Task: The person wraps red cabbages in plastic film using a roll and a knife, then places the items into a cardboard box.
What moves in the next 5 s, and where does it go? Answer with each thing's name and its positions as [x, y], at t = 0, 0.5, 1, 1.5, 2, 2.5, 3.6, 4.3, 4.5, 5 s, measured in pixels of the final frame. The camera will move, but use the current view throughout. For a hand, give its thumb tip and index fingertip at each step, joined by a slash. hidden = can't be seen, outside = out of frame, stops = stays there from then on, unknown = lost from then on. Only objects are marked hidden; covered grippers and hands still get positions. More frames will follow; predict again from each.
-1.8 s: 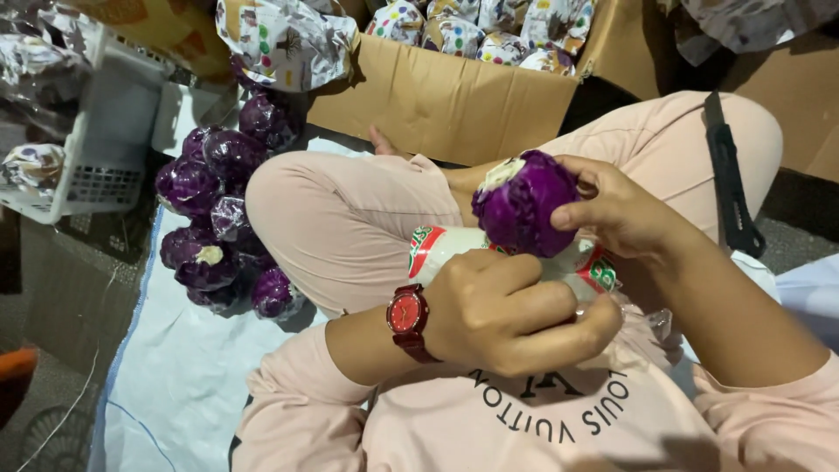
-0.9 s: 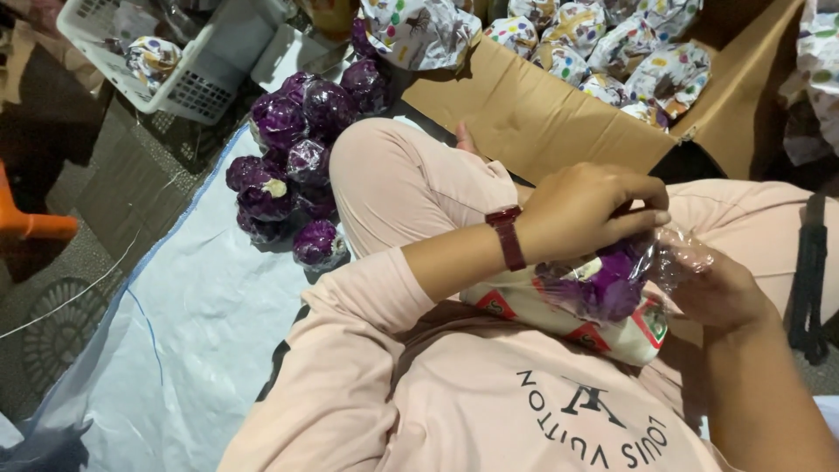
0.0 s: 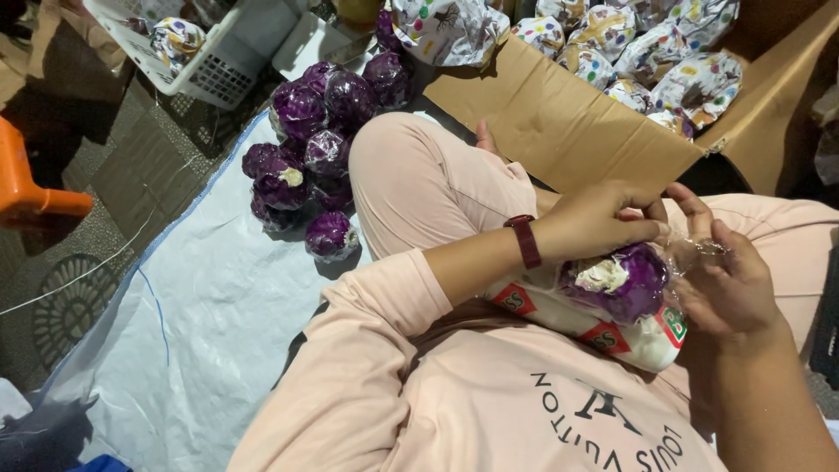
red cabbage: [619, 281] [622, 284] [620, 282] [618, 295] [613, 302] [610, 273] stops
left hand: [664, 229]/[658, 234] [666, 236]/[660, 242] [647, 226]/[651, 226] [655, 238]/[651, 237] [652, 257]/[670, 256] [631, 219]/[647, 177] [582, 221]/[575, 227] [572, 248]/[588, 255] [572, 250]/[580, 256] [573, 185]/[577, 200]
right hand: [712, 224]/[663, 188] [743, 216]/[672, 202] [705, 217]/[694, 230] [648, 208]/[644, 218] [614, 264]/[604, 241] [590, 327]/[634, 222] [583, 322]/[631, 232] [587, 322]/[637, 233] stops

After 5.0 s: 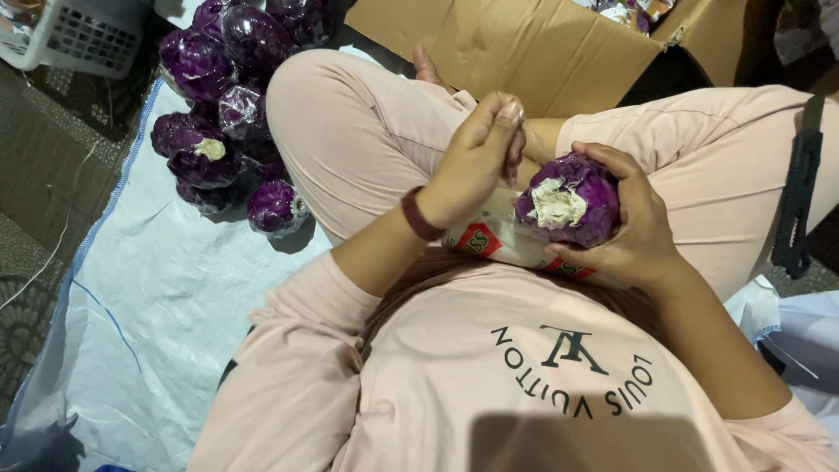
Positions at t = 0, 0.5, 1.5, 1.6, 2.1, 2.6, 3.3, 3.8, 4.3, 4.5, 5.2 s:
red cabbage: [569, 202] [564, 200] [564, 209] [565, 214] [567, 211] [577, 191] [596, 213] [600, 196] [587, 196] [585, 187] [566, 126]
black utility knife: [798, 187] [798, 187] [798, 187] [798, 187] [798, 187] [798, 187] [798, 187] [798, 187] [798, 187] [798, 187] [784, 178]
left hand: [515, 108]/[521, 126] [575, 71]/[577, 78] [619, 175]/[620, 179] [605, 185]/[614, 183] [596, 156]/[612, 138] [512, 203]/[506, 215] [534, 164]/[526, 175] [535, 184]/[555, 86] [548, 279]/[617, 103] [561, 262]/[618, 106] [563, 158]/[557, 64]
right hand: [549, 251]/[591, 152] [543, 243]/[579, 153] [531, 254]/[580, 167] [531, 259]/[580, 170] [534, 262]/[578, 164] [558, 238]/[584, 139] [646, 198]/[590, 169] [646, 159]/[601, 149] [620, 153]/[547, 149] [627, 139]/[560, 133] [763, 224]/[824, 192]

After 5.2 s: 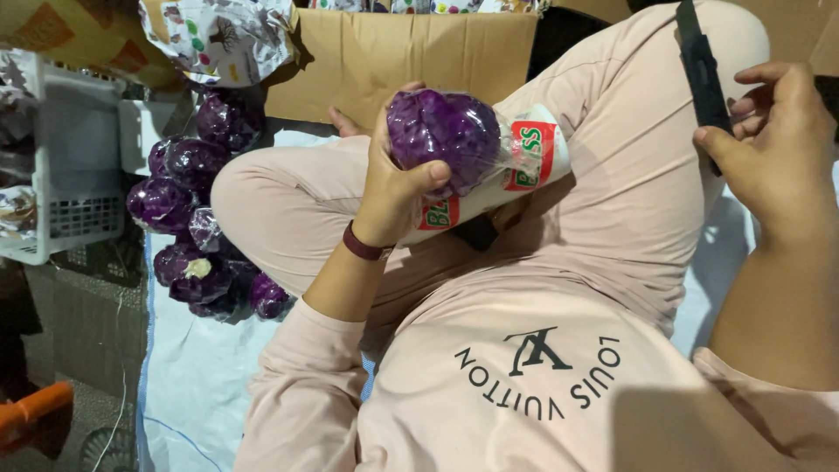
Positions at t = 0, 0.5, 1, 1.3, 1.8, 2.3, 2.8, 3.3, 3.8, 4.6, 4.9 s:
red cabbage: [443, 139] [438, 125] [436, 121] [453, 129] [449, 131] [428, 125] [422, 127] [374, 109] [259, 94] [403, 140] [405, 147]
white plastic film roll: [488, 181] [488, 181] [488, 181] [488, 181] [488, 181] [488, 181] [478, 201] [469, 205] [460, 203] [491, 218] [491, 218]
black utility knife: [704, 81] [646, 229] [579, 207] [561, 184] [568, 161] [707, 86] [726, 109] stops
left hand: [447, 170]/[416, 88] [474, 167]/[396, 83] [480, 160]/[392, 75] [493, 172]/[410, 85] [487, 172]/[403, 85] [455, 158]/[384, 84] [445, 157]/[362, 82] [337, 136]/[337, 67] [135, 220]/[213, 33] [426, 208]/[339, 87] [434, 220]/[332, 103]
right hand: [705, 132]/[747, 79] [668, 245]/[656, 212] [600, 229]/[587, 214] [567, 207]/[554, 187] [587, 183]/[577, 167] [703, 126]/[723, 99] [474, 200]/[497, 174] [456, 182]/[455, 186] [460, 185]/[455, 155] [501, 128]/[507, 135] [519, 72]/[519, 90]

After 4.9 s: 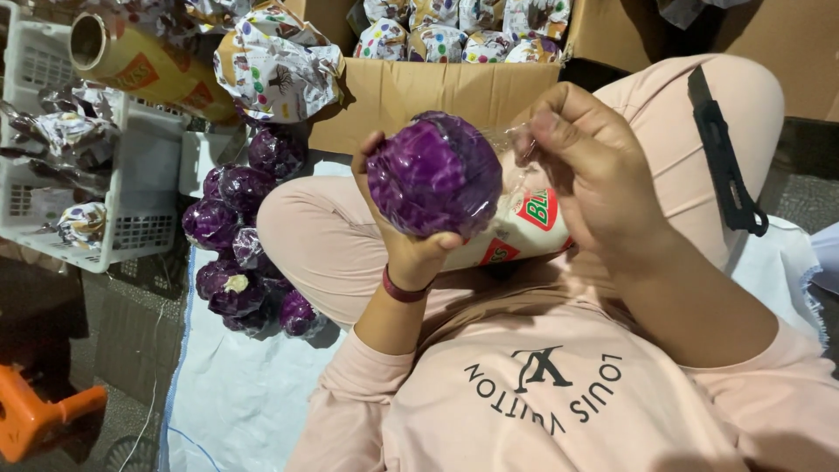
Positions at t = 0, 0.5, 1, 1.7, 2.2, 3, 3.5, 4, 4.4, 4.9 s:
red cabbage: [434, 176] [443, 184] [505, 137] [524, 187] [501, 181] [496, 190] [509, 203] [500, 221] [479, 196] [490, 182]
left hand: [456, 239]/[375, 138] [474, 246]/[379, 146] [466, 174]/[443, 124] [453, 133]/[541, 170] [455, 186]/[502, 169] [449, 196]/[491, 135] [480, 216]/[504, 140] [483, 257]/[485, 151] [488, 256]/[437, 149] [489, 194]/[462, 126]
right hand: [533, 116]/[534, 131] [503, 135]/[495, 155] [541, 114]/[532, 110] [529, 116]/[503, 129] [592, 126]/[598, 142] [544, 197]/[554, 201] [536, 186]/[555, 176] [493, 197]/[505, 179] [565, 100]/[504, 112] [516, 152]/[503, 116]

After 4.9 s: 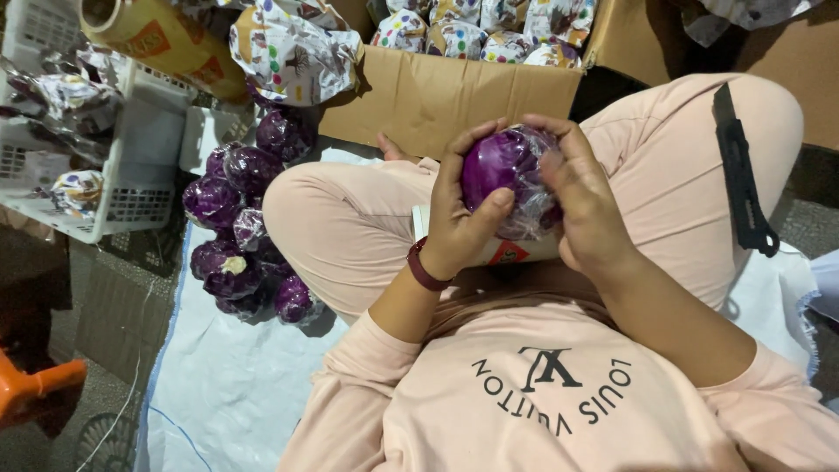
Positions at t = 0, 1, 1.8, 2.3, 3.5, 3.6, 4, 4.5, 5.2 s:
red cabbage: [513, 181] [526, 144] [237, 346] [266, 333] [285, 340] stops
left hand: [512, 193]/[489, 122] [522, 209]/[462, 126] [216, 330]/[205, 361] [236, 339]/[240, 347] [216, 146]/[200, 133] [230, 78]/[217, 64] [289, 7]/outside outside outside
right hand: [542, 153]/[530, 117] [529, 112]/[499, 102] [496, 122]/[482, 103] [492, 129]/[485, 115] [563, 99]/[565, 80] [584, 65]/[589, 42] outside outside outside

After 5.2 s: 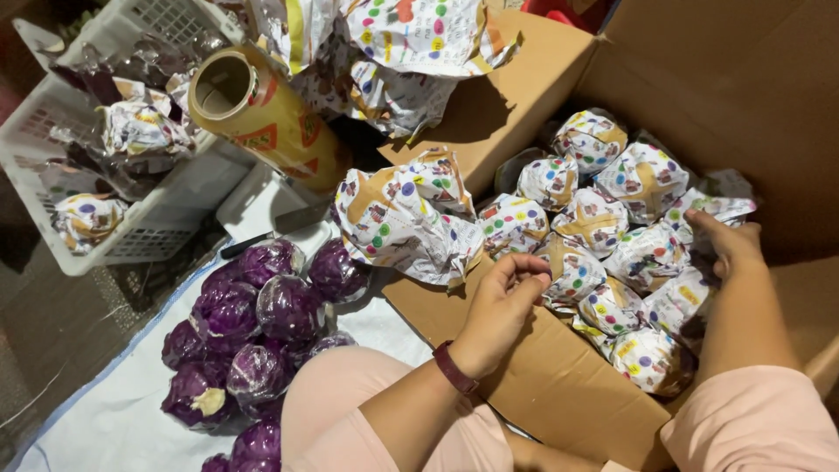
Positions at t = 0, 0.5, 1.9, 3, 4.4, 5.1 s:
cabbage in dotted paper: [712, 211] [706, 208] [747, 227] [744, 215] [605, 354] [614, 372]
left hand: [544, 277]/[545, 270] [539, 275]/[541, 268] [540, 274]/[542, 266] [540, 276]/[542, 268] [578, 359]/[593, 325] [578, 359]/[582, 336]
right hand: [685, 211]/[738, 227] [670, 213]/[756, 213] [768, 237]/[826, 224] [734, 208]/[834, 246] [567, 371]/[681, 330] [669, 405]/[670, 412]

